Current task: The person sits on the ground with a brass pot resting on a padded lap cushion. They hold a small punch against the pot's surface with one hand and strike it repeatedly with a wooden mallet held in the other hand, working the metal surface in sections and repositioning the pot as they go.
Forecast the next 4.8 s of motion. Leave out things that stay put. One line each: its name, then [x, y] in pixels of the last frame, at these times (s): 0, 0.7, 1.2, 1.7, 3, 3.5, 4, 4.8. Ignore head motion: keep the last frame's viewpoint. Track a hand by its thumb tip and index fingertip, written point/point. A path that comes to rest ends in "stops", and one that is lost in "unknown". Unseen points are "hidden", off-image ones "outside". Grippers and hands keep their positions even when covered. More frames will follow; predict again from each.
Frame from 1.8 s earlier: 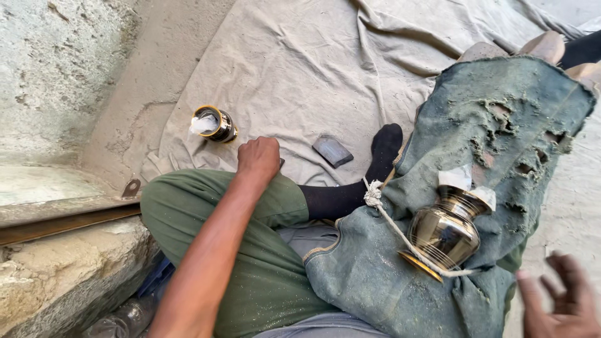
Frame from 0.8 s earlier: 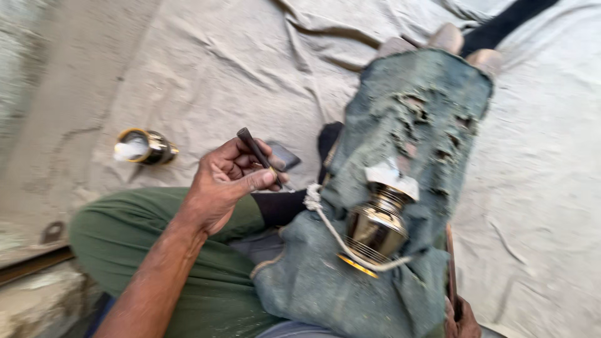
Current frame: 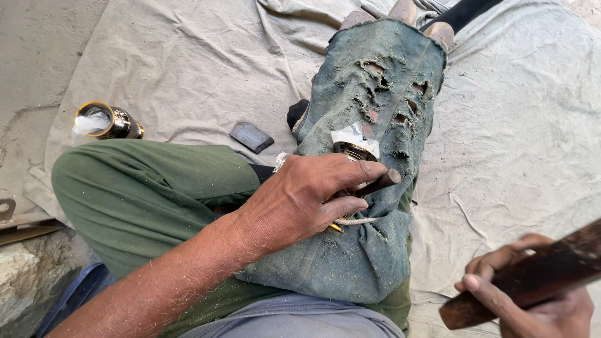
small dark metal punch: [372, 186] [373, 188] [373, 187] [374, 184] [366, 179] [365, 177] [360, 180] [356, 177]
wooden mallet stick: [531, 277] [489, 195] [565, 132] [466, 169] [489, 167] [529, 108] [490, 165] [505, 163]
left hand: [366, 211]/[389, 171] [366, 212]/[385, 169] [368, 211]/[384, 169] [366, 210]/[385, 167] [363, 206]/[380, 161] [362, 206]/[373, 159] [358, 206]/[372, 159] [353, 203]/[364, 161]
right hand: [471, 275]/[498, 259] [507, 248]/[503, 212] [504, 226]/[509, 202] [493, 217]/[495, 189] [528, 203]/[524, 160] [527, 194]/[530, 155] [550, 196]/[549, 154] [558, 188]/[561, 141]

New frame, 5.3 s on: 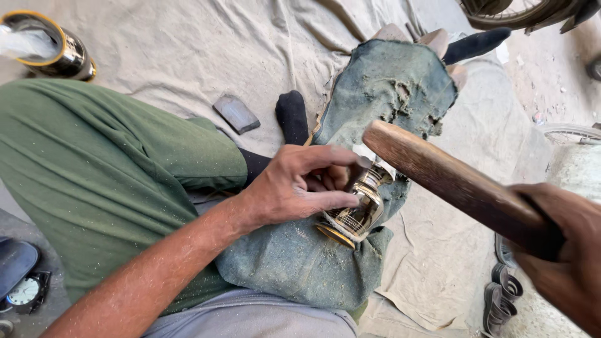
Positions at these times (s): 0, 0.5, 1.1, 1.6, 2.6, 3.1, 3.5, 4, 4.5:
small dark metal punch: [355, 176] [345, 178] [398, 222] [398, 219] [391, 218] [393, 216] stops
wooden mallet stick: [462, 189] [406, 220] [464, 258] [414, 235] [414, 232] [489, 237] [499, 226] [449, 216] [525, 211]
left hand: [351, 202]/[360, 163] [341, 199]/[357, 165] [384, 237]/[406, 210] [373, 230]/[406, 210] stops
right hand: [501, 239]/[504, 208] [365, 259]/[376, 218] [395, 272]/[419, 254] [405, 274]/[420, 256] [418, 266]/[428, 250] [428, 258]/[441, 242] [438, 260]/[453, 241] [451, 257]/[460, 231] [458, 250]/[472, 226]

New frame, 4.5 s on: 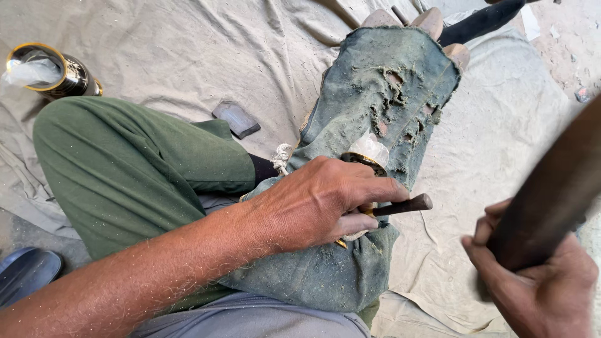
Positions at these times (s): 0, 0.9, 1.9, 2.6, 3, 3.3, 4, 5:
small dark metal punch: [395, 207] [395, 204] [391, 198] [387, 193] [381, 189] [379, 186] [369, 179] [389, 208]
wooden mallet stick: [549, 197] [475, 188] [524, 204] [581, 179] [559, 177] [528, 188] outside [490, 298]
left hand: [372, 229]/[403, 199] [373, 229]/[403, 197] [373, 224]/[402, 184] [370, 222]/[398, 177] [369, 219]/[396, 177] [366, 217]/[389, 172] [357, 213]/[378, 171] [373, 231]/[395, 195]
right hand: [473, 244]/[488, 216] [484, 250]/[496, 220] [545, 253]/[548, 222] [552, 248]/[568, 211] [545, 241]/[560, 216] [552, 244]/[560, 207] [561, 209]/[553, 195] [392, 270]/[427, 252]

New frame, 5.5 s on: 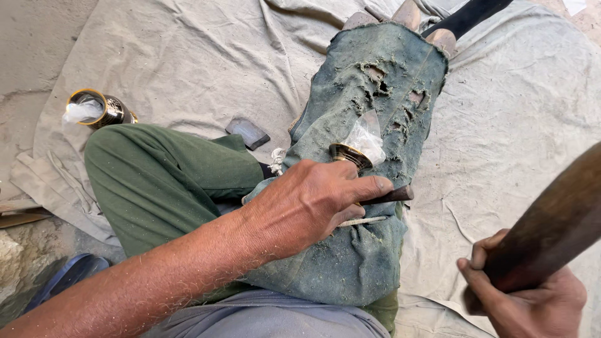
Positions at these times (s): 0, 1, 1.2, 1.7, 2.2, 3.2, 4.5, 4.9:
small dark metal punch: [380, 197] [377, 195] [375, 194] [374, 191] [373, 190] [378, 186] [375, 183] [372, 183]
wooden mallet stick: [547, 223] [540, 188] [537, 180] [470, 192] [563, 167] [579, 143] [515, 185] [531, 193]
left hand: [362, 219]/[392, 185] [358, 218]/[384, 182] [358, 217]/[385, 179] [358, 216]/[381, 178] [359, 214]/[385, 177] [360, 217]/[383, 176] [361, 213]/[383, 167] [359, 213]/[378, 167]
right hand: [463, 265]/[480, 245] [473, 248]/[489, 221] [468, 247]/[482, 219] [472, 247]/[482, 220] [475, 235]/[490, 205] [506, 238]/[517, 202] [543, 230]/[557, 196] [581, 227]/[578, 190]

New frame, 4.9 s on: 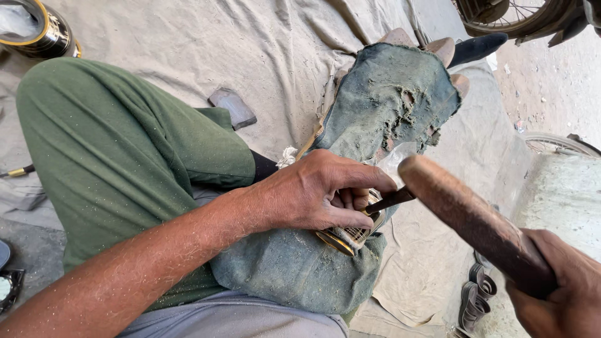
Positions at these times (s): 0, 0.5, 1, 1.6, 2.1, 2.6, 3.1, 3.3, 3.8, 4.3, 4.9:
small dark metal punch: [386, 202] [381, 198] [361, 176] [382, 194] [385, 204] [390, 215] [392, 214] [391, 217] [390, 211] stops
wooden mallet stick: [476, 224] [517, 198] [457, 190] [394, 215] [455, 285] [481, 234] [473, 225] [470, 219] [509, 215] [463, 211] [453, 214]
left hand: [368, 225]/[395, 189] [367, 225]/[392, 187] [351, 206]/[367, 168] [367, 214]/[387, 183] [367, 230]/[393, 193] [369, 234]/[400, 204] [371, 235]/[403, 204] [371, 234]/[404, 204] [370, 227]/[398, 200] [370, 227]/[400, 198] [372, 230]/[401, 192]
right hand: [502, 255]/[507, 229] [507, 260]/[513, 241] [491, 257]/[497, 235] [365, 246]/[369, 218] [389, 275]/[419, 265] [443, 273]/[457, 263] [438, 267]/[454, 250] [445, 268]/[459, 248] [453, 261]/[468, 241] [463, 255]/[476, 233] [468, 251]/[480, 235]

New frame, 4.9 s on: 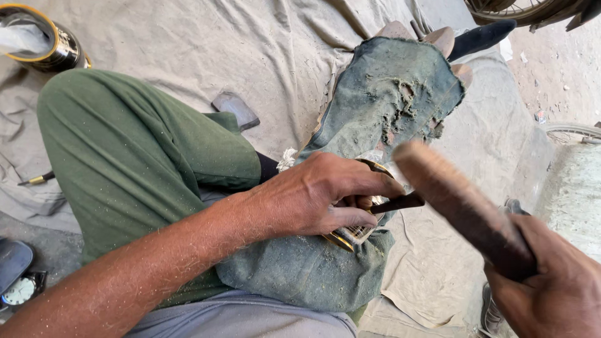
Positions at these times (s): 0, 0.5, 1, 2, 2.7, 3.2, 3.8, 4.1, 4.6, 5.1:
small dark metal punch: [393, 204] [384, 196] [379, 192] [360, 177] [389, 199] [410, 226] [408, 223] [408, 222] [405, 221] [399, 221]
wooden mallet stick: [465, 209] [544, 186] [474, 209] [454, 195] [398, 216] [489, 276] [427, 243] [447, 236] [458, 226] [422, 234]
left hand: [377, 227]/[405, 187] [369, 222]/[394, 185] [365, 220]/[388, 181] [351, 207]/[366, 169] [378, 225]/[397, 193] [386, 236]/[408, 218] [378, 228]/[403, 216] [382, 229]/[405, 216] [374, 233]/[405, 212] [373, 235]/[405, 211]
right hand: [482, 248]/[495, 230] [495, 256]/[510, 237] [501, 247]/[512, 224] [488, 254]/[502, 221] [370, 249]/[379, 213] [412, 280]/[436, 265] [420, 278]/[430, 258] [419, 275]/[431, 257] [417, 271]/[428, 253] [426, 270]/[438, 251]

